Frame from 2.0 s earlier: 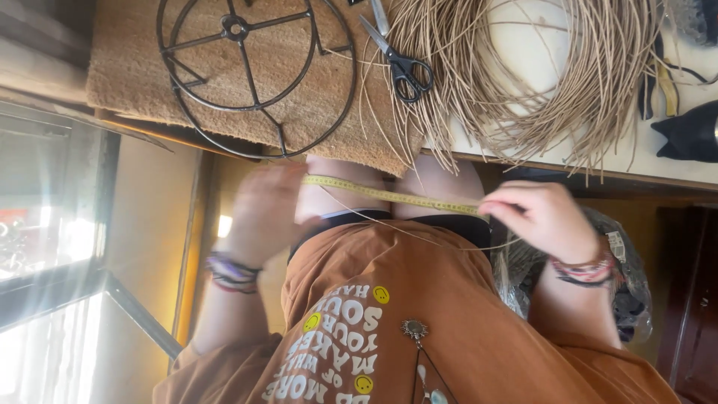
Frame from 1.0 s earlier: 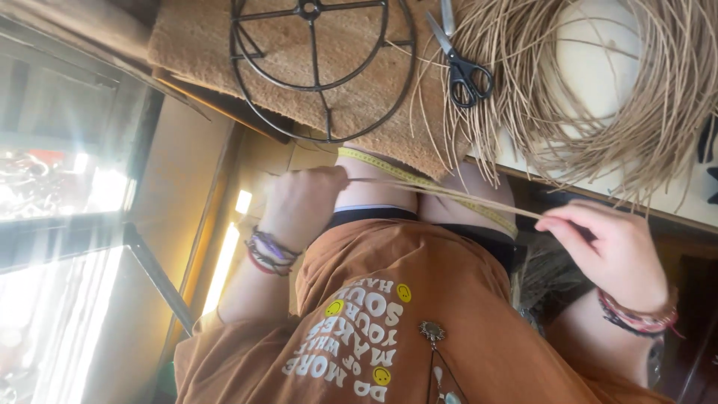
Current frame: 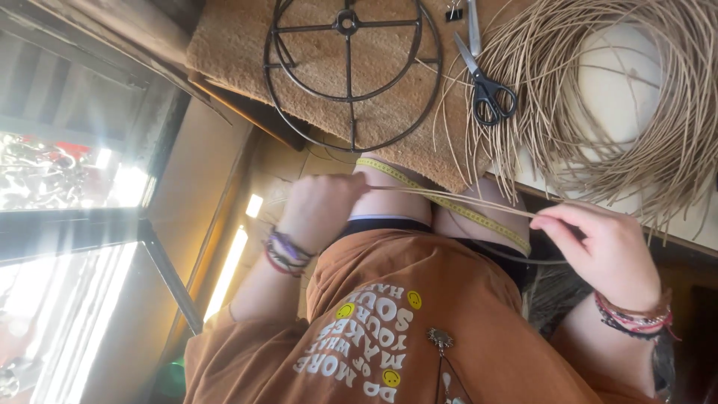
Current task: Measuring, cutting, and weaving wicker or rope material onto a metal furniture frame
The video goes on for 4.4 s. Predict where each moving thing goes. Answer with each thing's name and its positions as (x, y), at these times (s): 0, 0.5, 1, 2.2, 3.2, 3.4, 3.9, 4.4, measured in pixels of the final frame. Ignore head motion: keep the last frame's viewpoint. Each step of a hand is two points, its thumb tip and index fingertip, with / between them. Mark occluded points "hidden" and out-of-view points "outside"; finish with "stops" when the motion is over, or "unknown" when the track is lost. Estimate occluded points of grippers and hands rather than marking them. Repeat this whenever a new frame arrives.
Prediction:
black-handled scissors: (485, 85) (485, 85) (485, 85) (485, 85) (537, 98) (526, 222) (507, 221) (519, 146)
thin tan wicker strand: (443, 195) (446, 195) (431, 198) (441, 190) (407, 172) (413, 168) (459, 206) (439, 191)
left hand: (362, 190)/(355, 185) (377, 192)/(385, 182) (382, 201)/(393, 189) (446, 210)/(440, 149) (419, 170)/(419, 188) (417, 168)/(419, 183) (463, 207)/(459, 216) (449, 195)/(441, 211)
right hand: (546, 226)/(539, 217) (535, 217)/(528, 211) (513, 211)/(510, 204) (462, 198)/(460, 197) (526, 134)/(548, 102) (518, 267)/(509, 213) (487, 253)/(484, 224) (510, 177)/(533, 149)

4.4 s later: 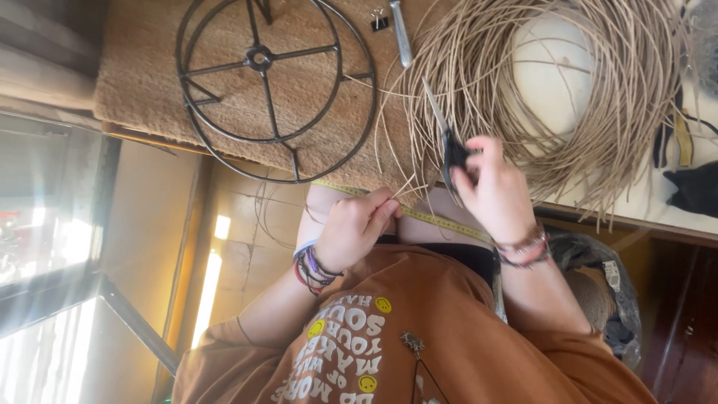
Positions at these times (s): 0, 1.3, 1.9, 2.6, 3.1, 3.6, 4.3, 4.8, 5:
black round metal frame: (259, 59) (285, 48) (291, 44) (291, 44) (295, 59) (314, 57) (314, 68) (290, 85) (274, 89)
black-handled scissors: (450, 146) (396, 115) stops
silver table knife: (401, 28) (417, 69) (334, 121) (331, 141) (380, 118) (349, 189) (448, 102) (425, 66) (405, 20)
thin tan wicker strand: (387, 200) (343, 160) (310, 208) (295, 165) (278, 163) (266, 152) (278, 159) (275, 168) (271, 167)
left hand: (397, 203)/(393, 218) (347, 163)/(346, 156) (308, 210)/(323, 209) (297, 162)/(296, 163) (327, 162)/(322, 166) (350, 160)/(336, 165) (345, 170)/(332, 174) (285, 181)/(273, 189) (283, 183)/(288, 185)
right hand: (457, 173)/(471, 143) (448, 113)/(438, 78) (375, 180)/(357, 148) (369, 185)/(362, 150) (416, 177)/(407, 146) (400, 219)/(379, 203) (465, 169)/(468, 132) (450, 128)/(451, 92) (430, 79)/(428, 44)

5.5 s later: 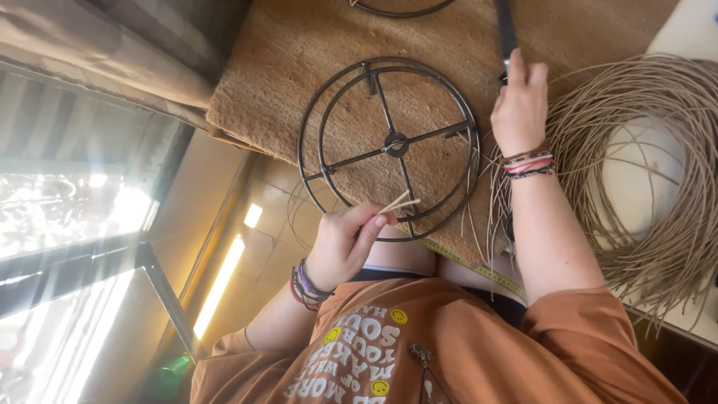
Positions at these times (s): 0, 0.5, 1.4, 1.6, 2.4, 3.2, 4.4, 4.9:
silver table knife: (507, 39) (492, 61) stops
thin tan wicker strand: (381, 211) (392, 210) (372, 218) (376, 219) (374, 220) (386, 206) (364, 192) (372, 204)
left hand: (383, 218)/(391, 223) (389, 216)/(403, 214) (345, 210)/(360, 202) (319, 207)/(343, 218) (373, 191)/(385, 160) (524, 85)/(574, 85) (398, 159)/(406, 157) (408, 167)/(412, 167)
right hand: (510, 87)/(517, 50) (445, 191)/(434, 171) (431, 198)/(424, 196) (443, 189)/(433, 192) (423, 192)/(411, 188) (455, 194)/(455, 189) (419, 203)/(401, 191) (413, 207)/(407, 174)

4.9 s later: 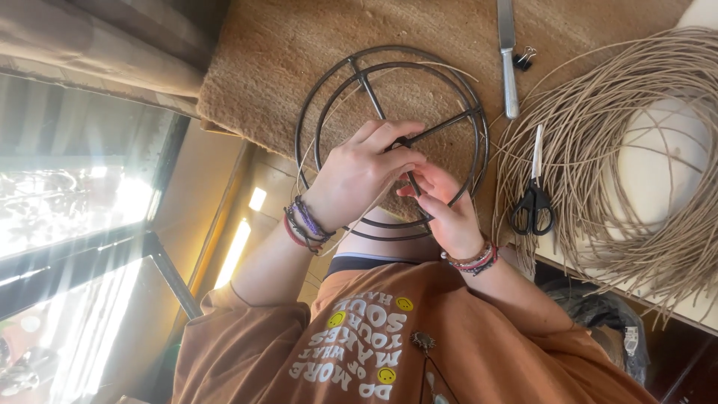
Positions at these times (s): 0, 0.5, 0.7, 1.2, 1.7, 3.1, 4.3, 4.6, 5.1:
thin tan wicker strand: (376, 196) (379, 194) (375, 199) (376, 198) (377, 198) (380, 196) (396, 216) (369, 194) (383, 225)
left hand: (414, 159)/(418, 159) (410, 154)/(414, 158) (404, 165)/(414, 155) (404, 164)/(412, 158) (405, 166)/(408, 162) (407, 164)/(409, 160) (405, 195)/(420, 183) (367, 188)/(388, 173) (394, 176)/(384, 167)

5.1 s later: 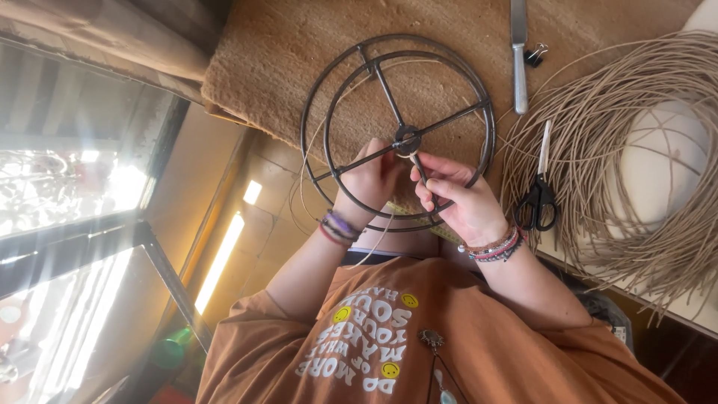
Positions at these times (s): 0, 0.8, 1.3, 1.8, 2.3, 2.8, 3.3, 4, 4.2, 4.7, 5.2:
black round metal frame: (406, 140) (407, 146) (405, 146) (403, 147) (391, 137) (396, 141) (395, 139) (398, 138) (399, 139) (403, 142) (415, 139)
thin tan wicker strand: (390, 213) (407, 218) (410, 208) (402, 216) (431, 156) (408, 193) (432, 148) (433, 153) (416, 145) (386, 195) (426, 182)
left hand: (403, 164)/(393, 155) (392, 156)/(396, 159) (446, 151)/(442, 153) (436, 169)/(434, 173) (437, 144)/(441, 108) (431, 187)/(423, 183) (421, 142)/(422, 149) (431, 155)/(416, 158) (403, 151)/(399, 152) (397, 178)/(396, 176) (407, 186)/(397, 181)
right hand: (430, 185)/(421, 154) (433, 192)/(420, 164) (431, 193)/(418, 166) (429, 194)/(414, 163) (422, 187)/(412, 179) (420, 192)/(413, 175) (426, 192)/(415, 167) (423, 189)/(414, 167) (425, 189)/(413, 164) (428, 190)/(418, 163) (456, 207)/(446, 202)

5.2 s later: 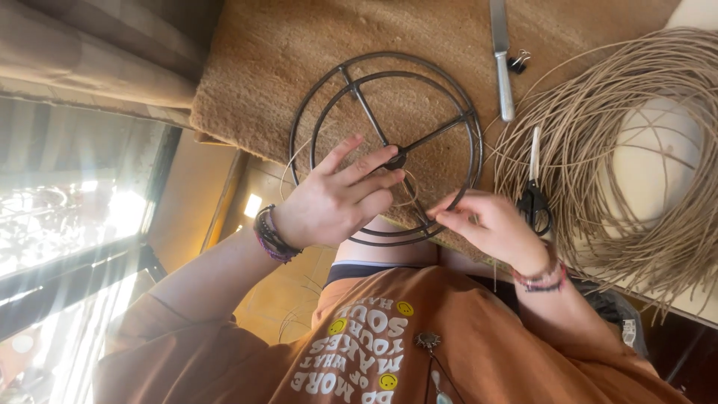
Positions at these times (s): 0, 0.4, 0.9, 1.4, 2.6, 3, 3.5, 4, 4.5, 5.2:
thin tan wicker strand: (409, 196) (424, 214) (456, 288) (464, 345) (416, 281) (421, 284) (442, 312) (403, 238) (400, 231) (418, 213)
left hand: (387, 204)/(379, 198) (391, 196)/(380, 196) (359, 189)/(394, 167) (383, 192)/(397, 171) (401, 180)/(410, 176) (407, 176)/(403, 182) (408, 177)/(396, 175) (404, 189)/(390, 188) (371, 230)/(364, 226) (389, 215)/(386, 206)
right hand: (443, 218)/(433, 213) (450, 230)/(461, 235) (577, 159)/(560, 153) (384, 181)/(370, 170) (438, 177)/(418, 169) (435, 178)/(419, 171) (448, 179)/(427, 178) (400, 194)/(398, 206) (402, 185)/(389, 202) (407, 173)/(389, 171)

